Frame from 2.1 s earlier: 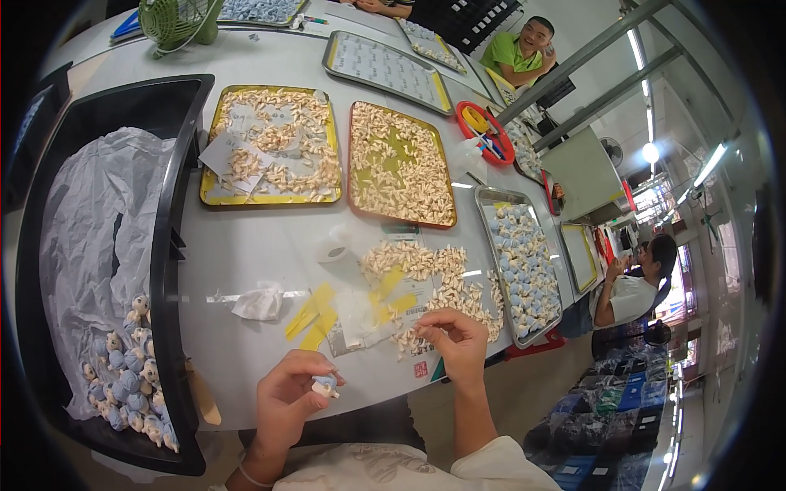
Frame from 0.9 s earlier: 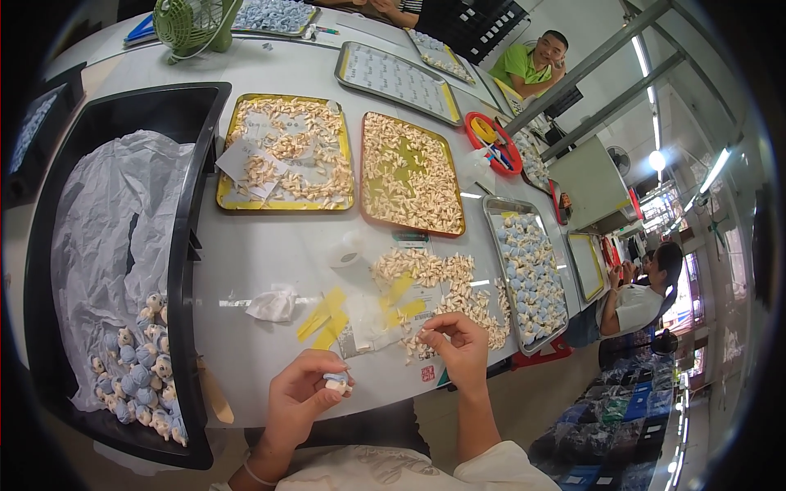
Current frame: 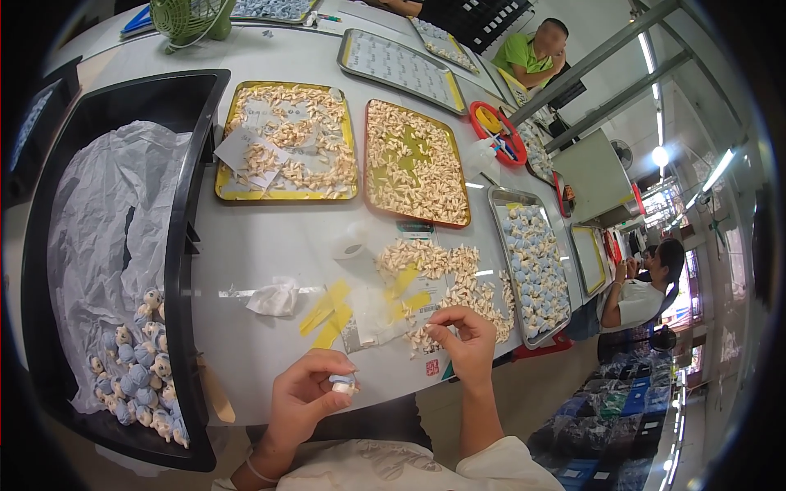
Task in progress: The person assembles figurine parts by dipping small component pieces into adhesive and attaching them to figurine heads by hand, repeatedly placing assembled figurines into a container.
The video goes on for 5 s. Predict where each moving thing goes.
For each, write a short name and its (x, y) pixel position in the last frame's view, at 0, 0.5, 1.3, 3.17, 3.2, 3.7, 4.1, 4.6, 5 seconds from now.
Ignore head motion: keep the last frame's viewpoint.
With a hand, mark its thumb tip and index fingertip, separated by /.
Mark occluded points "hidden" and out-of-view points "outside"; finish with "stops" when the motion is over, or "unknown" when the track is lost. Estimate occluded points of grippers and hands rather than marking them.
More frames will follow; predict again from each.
blue and cream figurine: (343, 383) (354, 385) (360, 401) (363, 400) (364, 399) (352, 380) (331, 383) (528, 296) (535, 288)
small beige figurine part: (427, 327) (434, 326) (393, 316) hidden hidden hidden hidden hidden hidden
left hand: (349, 400)/(344, 372) (357, 408)/(356, 368) (367, 425)/(367, 390) (367, 418)/(359, 387) (368, 419)/(359, 389) (345, 403)/(347, 353) (326, 403)/(337, 357) (340, 394)/(339, 350) (336, 387)/(342, 359)
right hand: (428, 332)/(434, 323) (437, 328)/(441, 321) (403, 321)/(405, 307) (364, 401)/(374, 386) (364, 402)/(374, 385) (342, 405)/(346, 364) (330, 397)/(330, 370) (513, 309)/(519, 295) (529, 291)/(530, 284)

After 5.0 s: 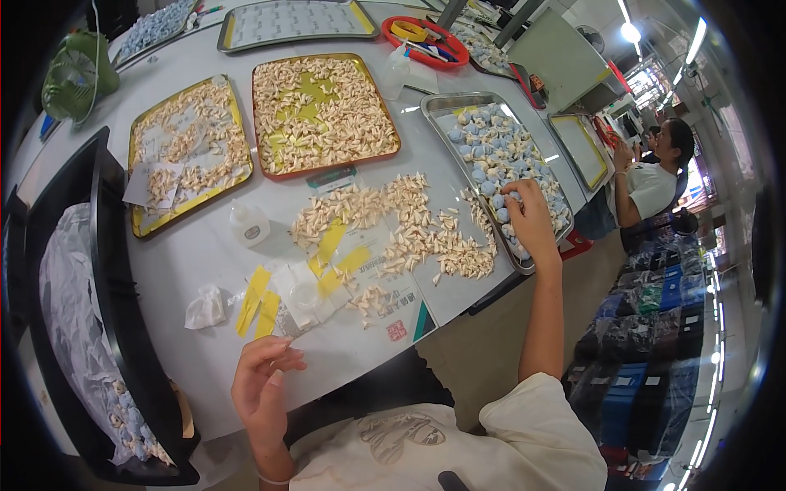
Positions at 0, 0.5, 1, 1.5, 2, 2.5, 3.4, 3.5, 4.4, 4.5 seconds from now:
blue and cream figurine: hidden hidden hidden hidden hidden hidden hidden hidden (129, 437) (143, 425)
left hand: (280, 379)/(280, 347) (278, 375)/(279, 352) (279, 374)/(280, 349) outside/(201, 478) (149, 418)/(128, 392) (150, 432)/(138, 408) (149, 440)/(140, 417) (147, 439)/(136, 417) (152, 444)/(137, 434) (151, 432)/(138, 412)
right hand: (508, 202)/(506, 192) (518, 211)/(518, 196) (509, 210)/(511, 195) (515, 221)/(521, 205) (495, 238)/(498, 225) (462, 241)/(460, 229) (469, 231)/(467, 224) (469, 230)/(466, 222) (466, 235)/(467, 225) (471, 262)/(472, 251)

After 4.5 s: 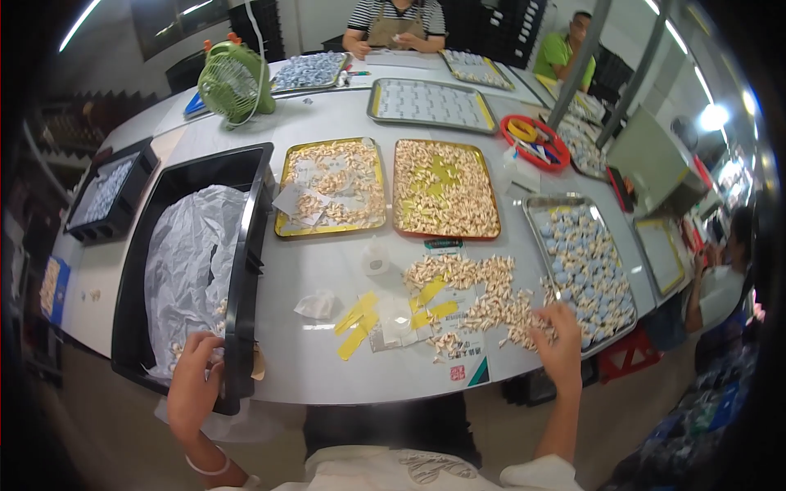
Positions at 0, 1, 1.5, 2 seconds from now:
left hand: (216, 364)/(217, 345) (224, 358)/(220, 353) (226, 365)/(219, 357) outside/(469, 450)
right hand: (536, 339)/(539, 330) (516, 457)/(517, 450) (517, 489)/(520, 479) outside/(481, 447)

